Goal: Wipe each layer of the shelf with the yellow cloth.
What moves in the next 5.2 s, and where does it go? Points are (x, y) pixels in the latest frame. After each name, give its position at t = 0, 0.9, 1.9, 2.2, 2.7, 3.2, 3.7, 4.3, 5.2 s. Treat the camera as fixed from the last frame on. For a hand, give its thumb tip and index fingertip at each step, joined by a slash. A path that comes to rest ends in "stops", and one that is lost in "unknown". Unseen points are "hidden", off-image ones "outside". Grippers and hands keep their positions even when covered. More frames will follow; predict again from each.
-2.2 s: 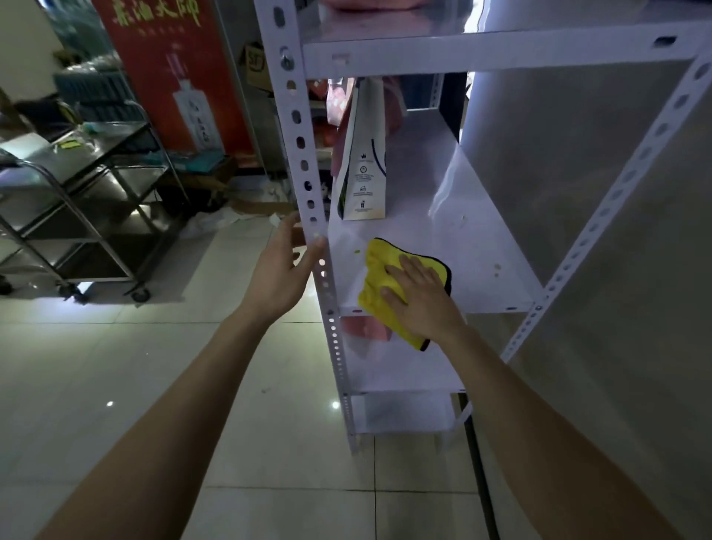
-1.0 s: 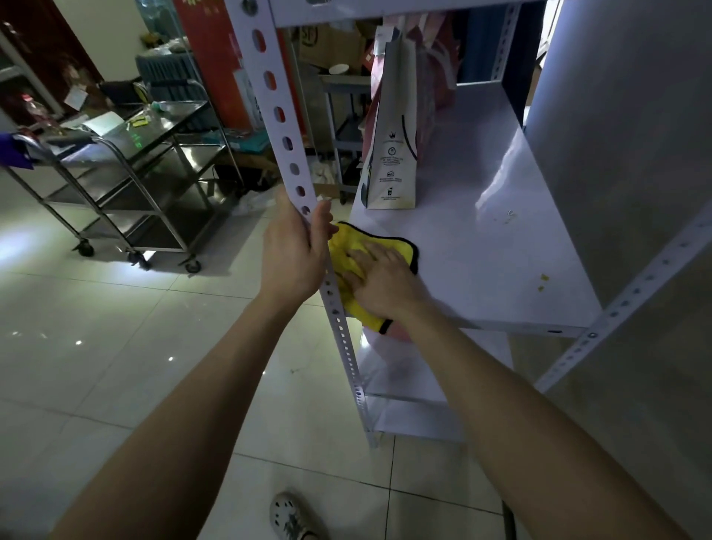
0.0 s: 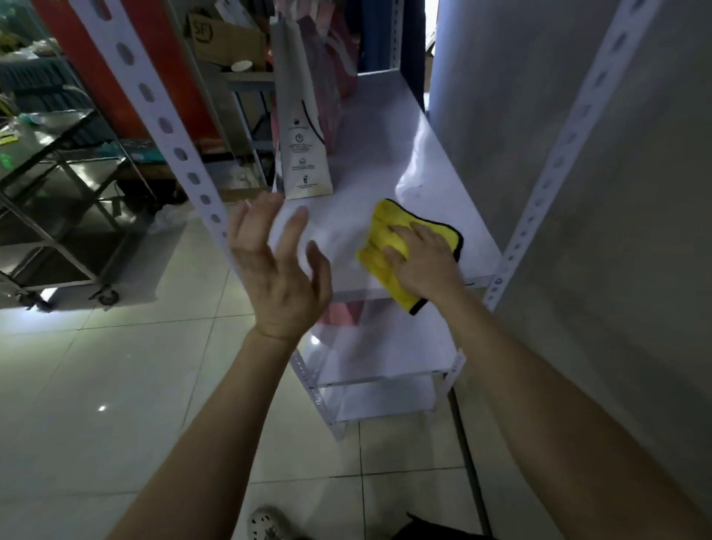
yellow cloth with black trim: (407, 251) (408, 178) (438, 185) (397, 231) (307, 256) (344, 261) (441, 264) (396, 231) outside
left hand: (303, 237)/(287, 201) (346, 251)/(332, 236) (347, 252)/(333, 234) (343, 251)/(332, 233) (300, 334)/(302, 326) (290, 327)/(292, 320) (290, 313)/(294, 309) (177, 203)/(179, 195) unknown
right hand: (389, 249)/(397, 228) (391, 176)/(404, 165) (429, 180)/(444, 172) (385, 230)/(392, 210) (292, 260)/(296, 241) (330, 266)/(338, 244) (430, 263)/(449, 246) (426, 191)/(437, 144) outside

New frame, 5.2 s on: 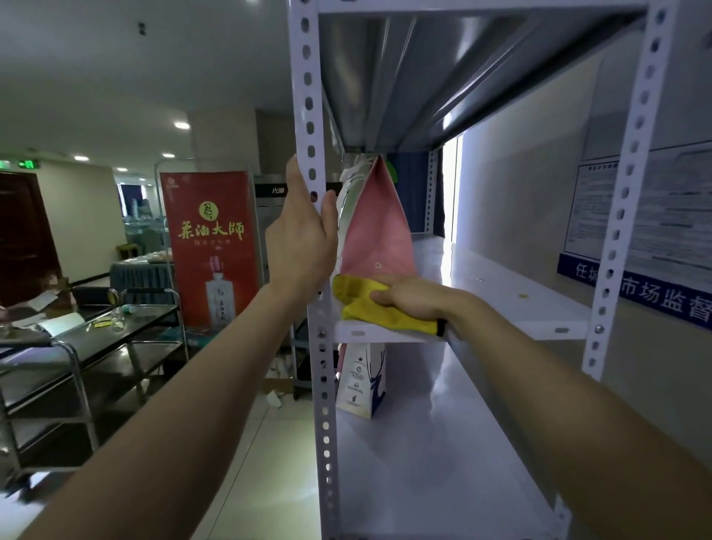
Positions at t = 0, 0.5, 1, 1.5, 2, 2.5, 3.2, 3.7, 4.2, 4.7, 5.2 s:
yellow cloth with black trim: (378, 305) (395, 310) (438, 320) (502, 307) (463, 269) (478, 278) (480, 306) (431, 327) (419, 320) (383, 312) (488, 324)
left hand: (324, 188)/(291, 154) (322, 191)/(291, 158) (323, 191)/(292, 158) (415, 271)/(405, 259) (416, 285)/(403, 281) (411, 288)/(396, 283) (409, 277)/(395, 272) (320, 328)/(289, 291) (338, 399)/(322, 379) stops
right hand: (372, 292)/(361, 279) (382, 293)/(368, 277) (430, 294)/(419, 282) (498, 287)/(507, 271) (448, 264)/(463, 265) (452, 267)/(473, 270) (467, 290)/(478, 277) (432, 307)/(429, 280) (415, 299)/(406, 283) (369, 293)/(372, 312) (498, 304)/(500, 288)

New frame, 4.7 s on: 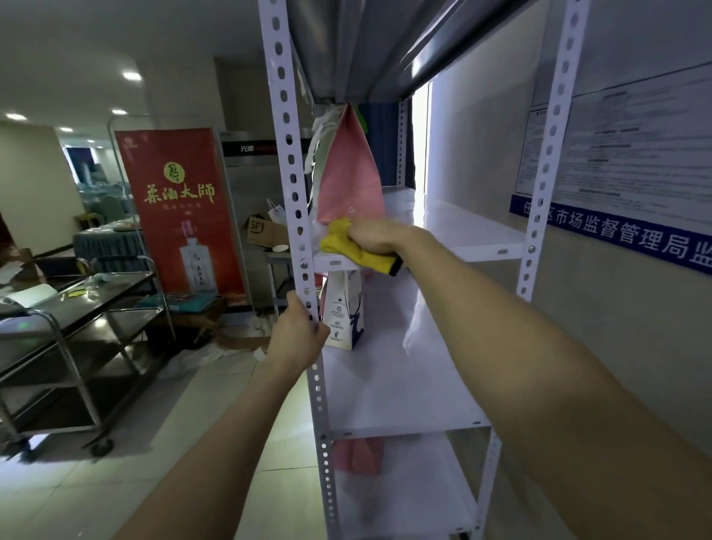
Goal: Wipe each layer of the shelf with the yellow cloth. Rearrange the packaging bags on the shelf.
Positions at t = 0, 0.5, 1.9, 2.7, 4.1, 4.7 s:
yellow cloth with black trim: (356, 246) (445, 253) (416, 414) stops
left hand: (320, 324)/(305, 310) (320, 324)/(304, 309) (271, 433)/(267, 416) (126, 467)/(136, 454) (255, 312)/(264, 309) (295, 285)/(306, 283)
right hand: (343, 229)/(346, 248) (452, 234)/(455, 222) (339, 491)/(337, 469) (190, 459)/(211, 429) (265, 331)/(287, 326) (290, 301)/(307, 299)

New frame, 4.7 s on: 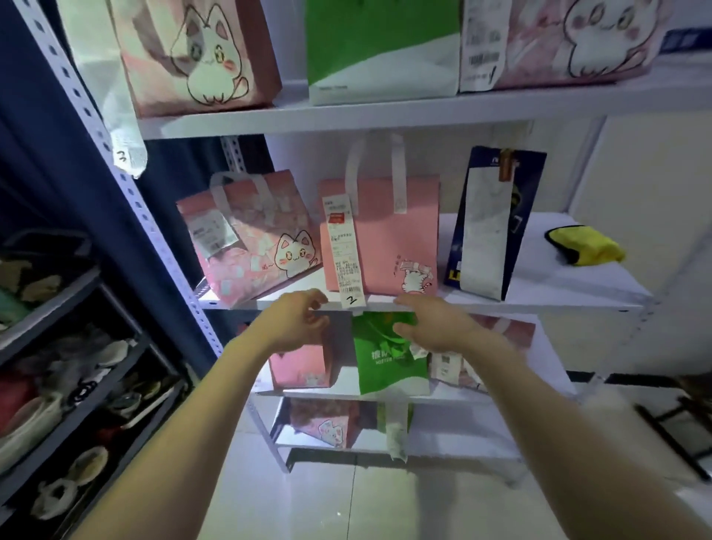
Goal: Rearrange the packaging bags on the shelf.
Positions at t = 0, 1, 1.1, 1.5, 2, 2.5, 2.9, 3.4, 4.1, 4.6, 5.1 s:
green and white bag marked 14: (383, 47) (383, 47) outside outside outside outside (515, 227) (618, 267) (594, 247) (602, 244) (602, 244)
pink patterned cat bag marked 1: (567, 40) (567, 40) (567, 40) (567, 40) (567, 40) (567, 40) (567, 40) (567, 40) (567, 40) (567, 40) outside
left hand: (325, 317)/(326, 301) (326, 89)/(310, 53) (345, 71)/(303, 18) (373, 104)/(315, 20) (351, 85)/(302, 33) (315, 146)/(278, 102) (470, 341)/(433, 278) (572, 334)/(542, 286) (536, 294)/(512, 266) (545, 95)/(502, 50) (452, 90)/(406, 0)
right hand: (394, 324)/(396, 299) (424, 69)/(447, 40) (430, 60)/(469, 23) (415, 98)/(459, 65) (412, 74)/(446, 64) (418, 132)/(440, 113) (576, 320)/(589, 288) (667, 335)/(673, 306) (660, 274)/(667, 261) (681, 32)/(706, 17) (510, 69)/(560, 41)

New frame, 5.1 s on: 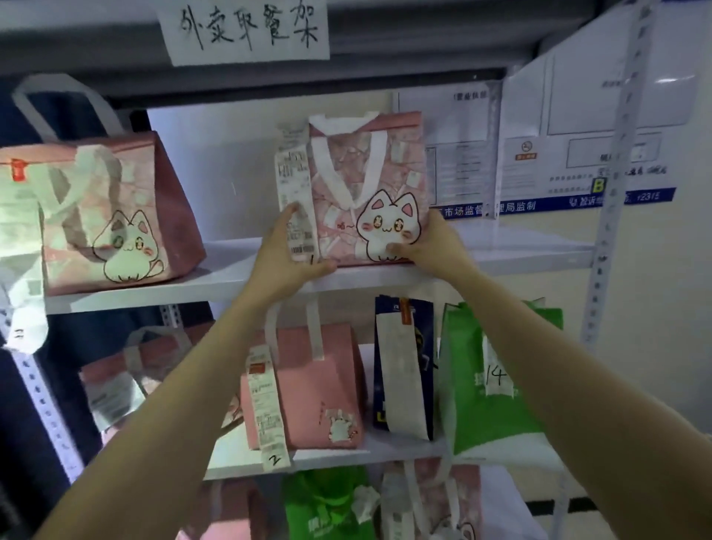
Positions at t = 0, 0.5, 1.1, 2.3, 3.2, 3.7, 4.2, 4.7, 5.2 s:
pink patterned cat bag marked 1: (359, 191) (268, 199) (272, 199) (272, 199) (272, 199) (272, 199) (272, 199) (267, 200) (110, 212)
pink patterned cat bag marked 3: (95, 214) (95, 214) (95, 214) (59, 236) (476, 160) (438, 190) (443, 186) stops
left hand: (339, 266)/(298, 204) (245, 281)/(205, 214) (79, 279)/(24, 238) outside (412, 236)/(392, 171) (406, 244)/(388, 195) (344, 237)/(329, 203) (227, 259)/(197, 220) (85, 286)/(58, 248)
right hand: (385, 246)/(418, 226) (301, 261)/(333, 233) (138, 252)/(159, 219) (109, 341)/(173, 271) (558, 228)/(576, 188) (504, 225)/(512, 205) (468, 192)/(485, 165) (290, 250)/(328, 230) (140, 273)/(187, 245)

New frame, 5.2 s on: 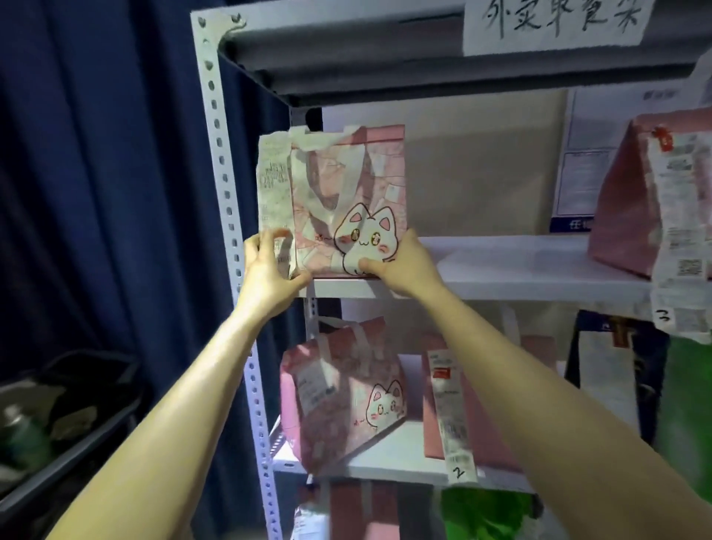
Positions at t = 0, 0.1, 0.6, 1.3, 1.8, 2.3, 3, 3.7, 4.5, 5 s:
pink patterned cat bag marked 1: (337, 203) (331, 203) (325, 213) stops
plain pink bag marked 2: (473, 406) (473, 406) (473, 406) (483, 397) (485, 433) (517, 399) (529, 200) (524, 198) (546, 249) (546, 249)
left hand: (311, 273)/(291, 234) (303, 274)/(287, 237) (301, 291)/(285, 262) (444, 452)/(430, 415) (427, 496)/(415, 450) (416, 480)/(397, 420) (452, 262)/(430, 221) (446, 256)/(427, 211) (420, 461)/(417, 429) (319, 484)/(316, 457)
right hand: (361, 264)/(395, 240) (356, 264)/(390, 242) (395, 275)/(424, 251) (525, 447)/(546, 430) (540, 505)/(586, 441) (578, 493)/(694, 420) (564, 250)/(636, 179) (547, 257)/(605, 214) (494, 467)/(490, 440) (406, 451)/(412, 428)

